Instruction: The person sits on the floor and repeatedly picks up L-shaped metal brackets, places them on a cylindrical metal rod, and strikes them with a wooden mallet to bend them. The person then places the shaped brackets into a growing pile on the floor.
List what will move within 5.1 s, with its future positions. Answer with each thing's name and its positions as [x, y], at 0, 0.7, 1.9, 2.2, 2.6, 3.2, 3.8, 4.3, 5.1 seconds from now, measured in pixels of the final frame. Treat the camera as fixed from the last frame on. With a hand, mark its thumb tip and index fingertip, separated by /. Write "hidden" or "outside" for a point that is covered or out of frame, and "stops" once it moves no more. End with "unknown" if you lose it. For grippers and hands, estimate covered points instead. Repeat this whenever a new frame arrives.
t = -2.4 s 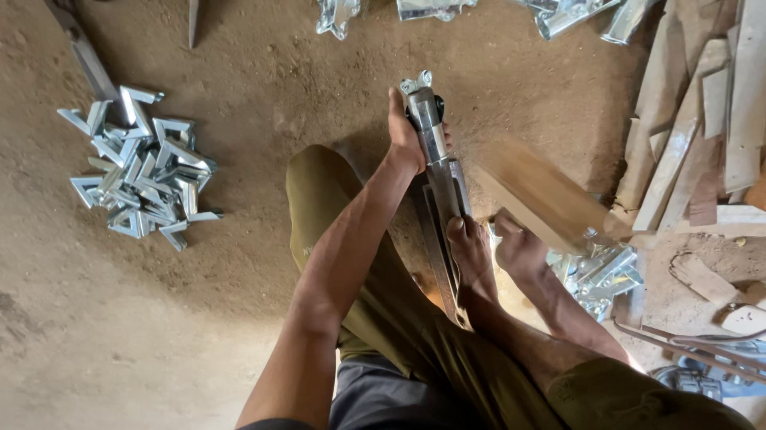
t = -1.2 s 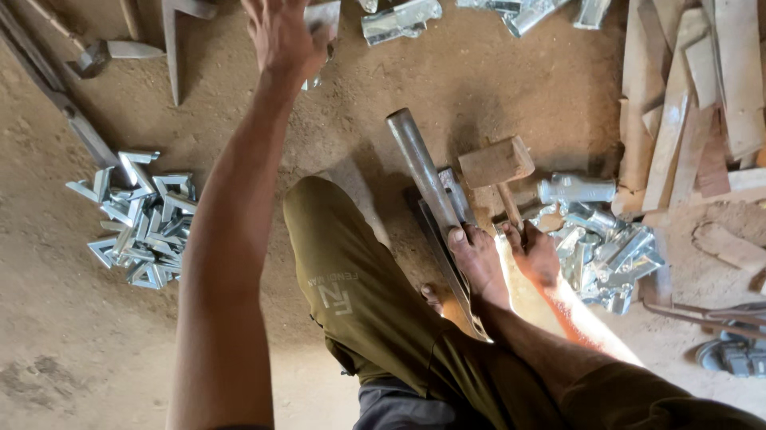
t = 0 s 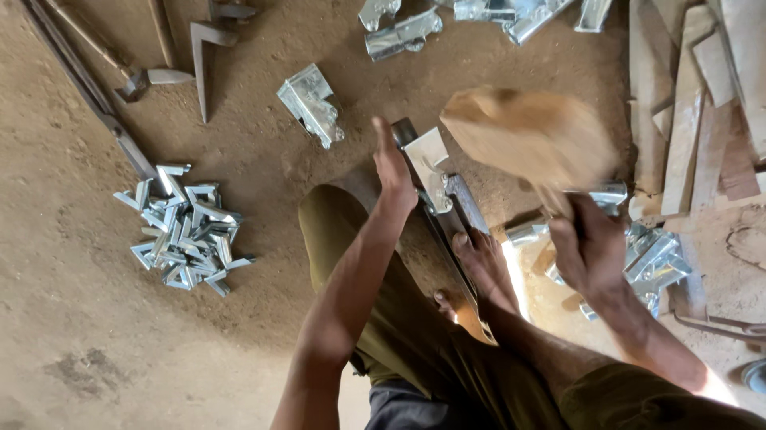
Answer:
wooden mallet: [529, 137] [471, 108] [525, 143] [544, 152] [534, 139] [572, 161] [574, 137] [513, 141] [485, 184]
shiny sheet-metal bracket: [429, 170] [418, 169] [401, 138] [398, 132] [412, 134] [407, 141] [408, 138] [411, 141] [408, 130]
left hand: [390, 122]/[390, 133] [354, 112]/[400, 114] [411, 116]/[390, 102] [434, 198]/[432, 149] [373, 125]/[388, 128] [359, 127]/[394, 138] [374, 114]/[428, 127] [362, 131]/[420, 125] [383, 126]/[421, 125]
right hand: [536, 213]/[528, 205] [508, 179]/[503, 186] [532, 210]/[528, 232] [545, 219]/[539, 241] [545, 211]/[539, 225] [543, 217]/[538, 232] [516, 200]/[511, 219] [533, 215]/[536, 229] [485, 233]/[489, 229]

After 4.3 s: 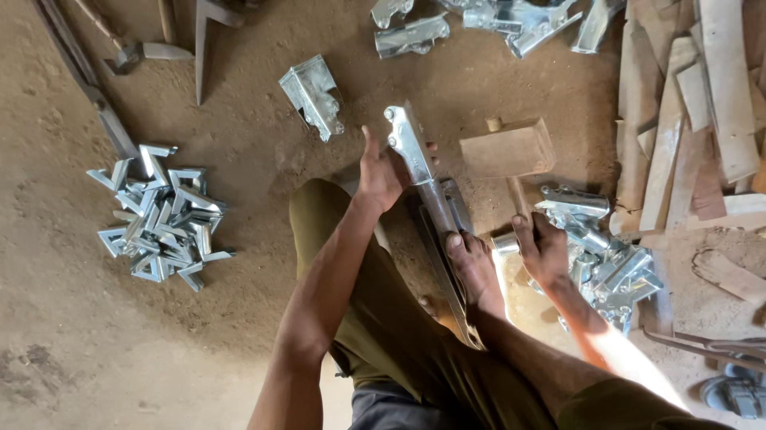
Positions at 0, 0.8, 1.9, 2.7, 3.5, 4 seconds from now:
wooden mallet: [506, 152] [478, 190] [534, 120] [491, 176] [512, 143] [505, 158]
shiny sheet-metal bracket: [408, 143] [405, 133] [411, 140] [585, 237] stops
shiny sheet-metal bracket: [312, 96] [312, 96] [312, 96] [309, 95] [433, 177] [435, 188]
left hand: [361, 128]/[418, 129] [381, 127]/[418, 129] [379, 118]/[430, 134] [367, 76]/[319, 43] [443, 152]/[411, 136] [415, 98]/[391, 95]
right hand: [521, 225]/[522, 239] [475, 239]/[479, 236] [509, 208]/[502, 227] [500, 243]/[505, 247] [511, 223]/[519, 234] [511, 236]/[521, 234]

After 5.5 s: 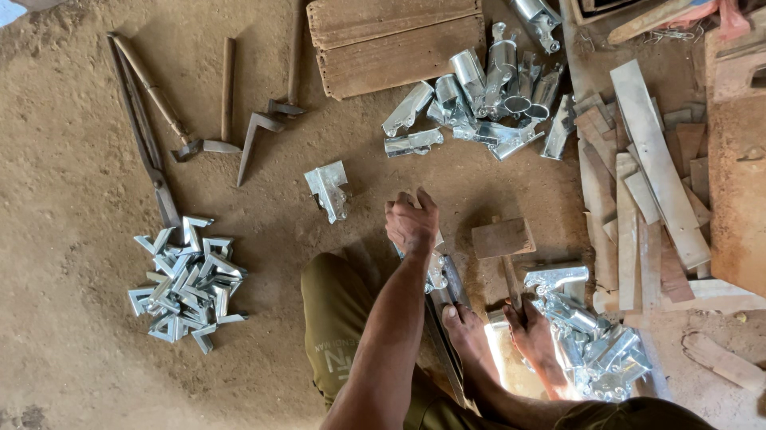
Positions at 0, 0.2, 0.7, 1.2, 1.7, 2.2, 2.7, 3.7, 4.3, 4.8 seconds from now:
wooden mallet: [503, 238] [502, 238] [504, 243] [622, 301] [529, 274] [525, 204] [481, 202] [634, 304] [495, 238] [468, 242]
shiny sheet-metal bracket: [431, 263] [431, 263] [432, 261] [433, 251] [431, 253] [426, 243] [421, 248] [420, 224] [414, 229] [411, 225]
left hand: [422, 191]/[410, 200] [422, 191]/[411, 201] [416, 184]/[413, 196] [377, 197]/[381, 213] [374, 191]/[405, 208] [379, 181]/[437, 187] [388, 201]/[416, 205] [377, 215]/[406, 216] [380, 206]/[415, 215] [387, 203]/[430, 212]
right hand: [505, 309]/[513, 297] [506, 310]/[508, 305] [513, 304]/[516, 302] [551, 313]/[535, 321] [506, 289]/[504, 299] [508, 264]/[491, 278] [499, 263]/[498, 291] [517, 318]/[514, 331] [512, 308]/[514, 328] [497, 287]/[497, 307]

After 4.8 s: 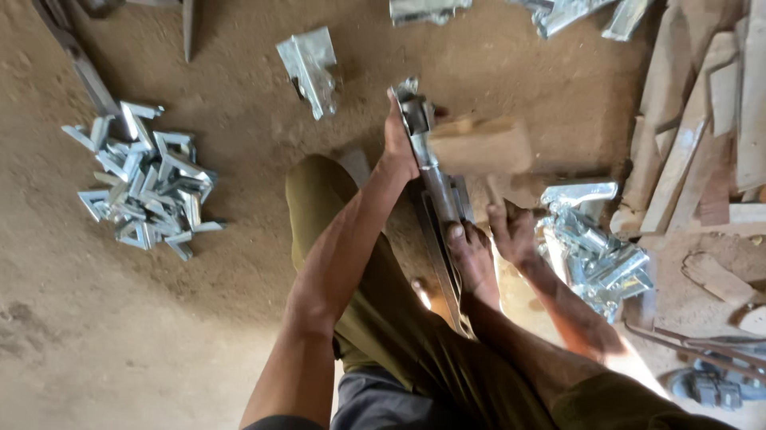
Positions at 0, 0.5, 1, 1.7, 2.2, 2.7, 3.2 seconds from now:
wooden mallet: [481, 147] [546, 151] [628, 227] [488, 182] [543, 142] [554, 177] [477, 165]
shiny sheet-metal bracket: [414, 123] [422, 126] [419, 127] [414, 125] [414, 122] [417, 124] [542, 194]
left hand: [386, 92]/[439, 107] [388, 101]/[440, 116] [373, 100]/[437, 104] [376, 101]/[416, 101] [375, 98]/[442, 105] [380, 95]/[438, 116] [462, 88]/[455, 65]
right hand: [509, 202]/[503, 222] [533, 224]/[529, 245] [551, 260]/[542, 262] [495, 237]/[498, 230] [534, 234]/[521, 241] [505, 213]/[499, 226] [496, 230]/[498, 226]

